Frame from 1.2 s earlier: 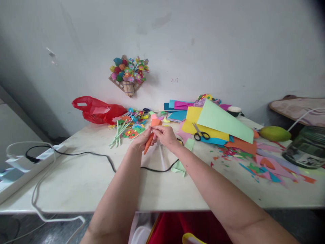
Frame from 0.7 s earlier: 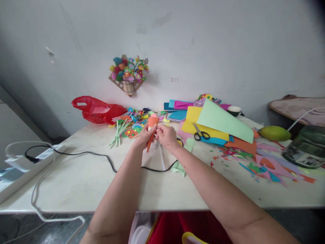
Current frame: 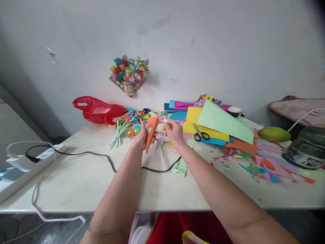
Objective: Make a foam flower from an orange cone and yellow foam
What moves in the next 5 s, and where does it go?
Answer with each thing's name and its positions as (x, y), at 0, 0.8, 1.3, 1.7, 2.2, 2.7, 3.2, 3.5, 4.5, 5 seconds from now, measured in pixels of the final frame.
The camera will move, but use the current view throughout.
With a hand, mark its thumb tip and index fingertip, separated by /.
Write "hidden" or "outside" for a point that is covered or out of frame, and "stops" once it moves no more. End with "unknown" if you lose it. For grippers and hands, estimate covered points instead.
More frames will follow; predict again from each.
orange cone decorated with hearts: (151, 131) (152, 132) (154, 132) (152, 132) (151, 131) (152, 131) (152, 131) (152, 131) (155, 124) (161, 127)
left hand: (141, 120)/(156, 129) (144, 121)/(156, 131) (149, 122)/(157, 134) (146, 121)/(157, 132) (146, 120)/(156, 131) (153, 123)/(157, 132) (152, 122)/(157, 134) (150, 123)/(155, 135) (160, 133)/(154, 127) (164, 135)/(158, 123)
right hand: (164, 122)/(164, 126) (163, 129)/(161, 130) (158, 134)/(157, 136) (162, 123)/(162, 124) (176, 117)/(175, 119) (165, 121)/(165, 125) (167, 119)/(168, 127) (171, 119)/(172, 124) (169, 119)/(170, 118) (169, 120)/(167, 124)

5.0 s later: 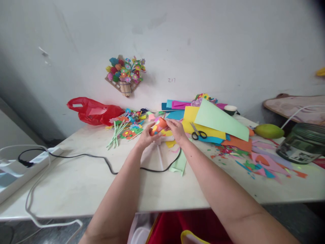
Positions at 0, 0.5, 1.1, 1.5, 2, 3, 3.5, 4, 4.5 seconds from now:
orange cone decorated with hearts: (158, 127) (159, 128) (158, 128) (150, 123) (143, 123) (148, 119) (148, 120) (149, 118) (155, 117)
left hand: (161, 135)/(155, 123) (157, 128)/(159, 129) (157, 130)/(159, 129) (153, 129)/(151, 128) (150, 128)/(149, 125) (156, 127)/(154, 126) (157, 128)/(151, 126) (156, 126)/(150, 124) (139, 122)/(145, 130)
right hand: (166, 120)/(165, 124) (167, 119)/(167, 124) (168, 123)/(167, 122) (175, 124)/(173, 125) (166, 132)/(164, 130) (154, 133)/(154, 136) (153, 132)/(154, 136) (154, 131)/(154, 135) (158, 128)/(156, 130)

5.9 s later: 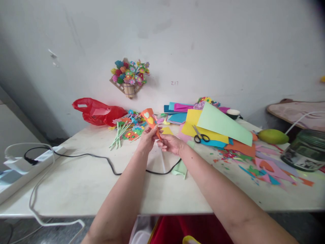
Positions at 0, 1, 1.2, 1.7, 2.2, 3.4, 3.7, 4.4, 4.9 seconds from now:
orange cone decorated with hearts: (151, 121) (161, 124) (162, 125) (162, 124) (158, 123) (156, 125) (156, 124) (162, 128) (157, 125)
left hand: (158, 127)/(158, 128) (159, 133)/(155, 130) (159, 134)/(157, 130) (160, 133)/(158, 129) (158, 127)/(157, 126) (151, 130)/(158, 130) (152, 131)/(158, 131) (157, 131)/(158, 135) (154, 132)/(160, 133)
right hand: (159, 134)/(158, 139) (161, 132)/(163, 136) (161, 132)/(163, 137) (165, 131)/(165, 134) (178, 125)/(178, 127) (169, 127)/(168, 129) (168, 127)/(169, 132) (168, 125)/(168, 131) (179, 121)/(177, 126)

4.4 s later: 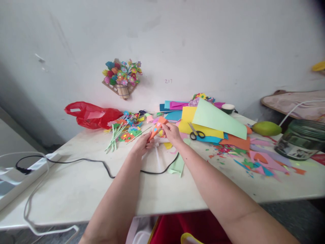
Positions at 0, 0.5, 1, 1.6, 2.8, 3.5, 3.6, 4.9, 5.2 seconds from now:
orange cone decorated with hearts: (157, 127) (152, 125) (152, 125) (156, 127) (158, 127) (146, 126) (141, 126) (136, 128) (139, 128)
right hand: (162, 124)/(163, 130) (173, 120)/(172, 124) (161, 125)/(160, 124) (161, 124)/(163, 130) (169, 119)/(169, 118) (167, 124)/(167, 125) (168, 123)/(168, 128) (167, 127)/(165, 133) (166, 129)/(165, 132)

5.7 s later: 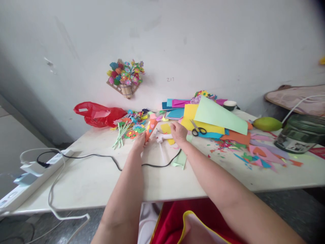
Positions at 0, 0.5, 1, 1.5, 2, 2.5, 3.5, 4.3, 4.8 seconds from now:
orange cone decorated with hearts: (150, 127) (151, 129) (145, 131) stops
left hand: (146, 130)/(148, 135) (145, 130)/(147, 136) (140, 129)/(141, 133) (141, 127)/(141, 133) (162, 127)/(159, 133) (159, 126)/(158, 133) (158, 125)/(156, 132) (161, 126)/(158, 132) (159, 125)/(159, 132)
right hand: (172, 125)/(171, 128) (173, 125)/(172, 128) (172, 125)/(171, 129) (172, 124)/(171, 127) (166, 127)/(164, 130) (160, 131)/(156, 131) (160, 130)/(159, 134) (162, 128)/(160, 131) (166, 122)/(166, 128)

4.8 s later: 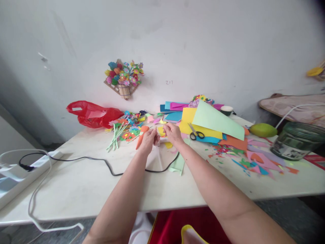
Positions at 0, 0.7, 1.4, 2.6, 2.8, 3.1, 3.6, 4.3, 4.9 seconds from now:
orange cone decorated with hearts: (142, 136) (142, 136) (142, 134) (154, 125) (158, 127) (160, 126) (160, 128) (159, 129) (150, 127)
left hand: (158, 127)/(157, 135) (146, 125)/(145, 130) (145, 138)/(138, 139) (146, 131)/(147, 135) (150, 131)/(151, 135) (154, 133)/(154, 132) unknown
right hand: (164, 125)/(164, 131) (159, 132)/(167, 137) (161, 135)/(168, 140) (169, 122)/(168, 123) (169, 121)/(167, 121) (168, 121)/(168, 124) (167, 122)/(168, 125) (166, 124)/(167, 129) (164, 126)/(163, 125)

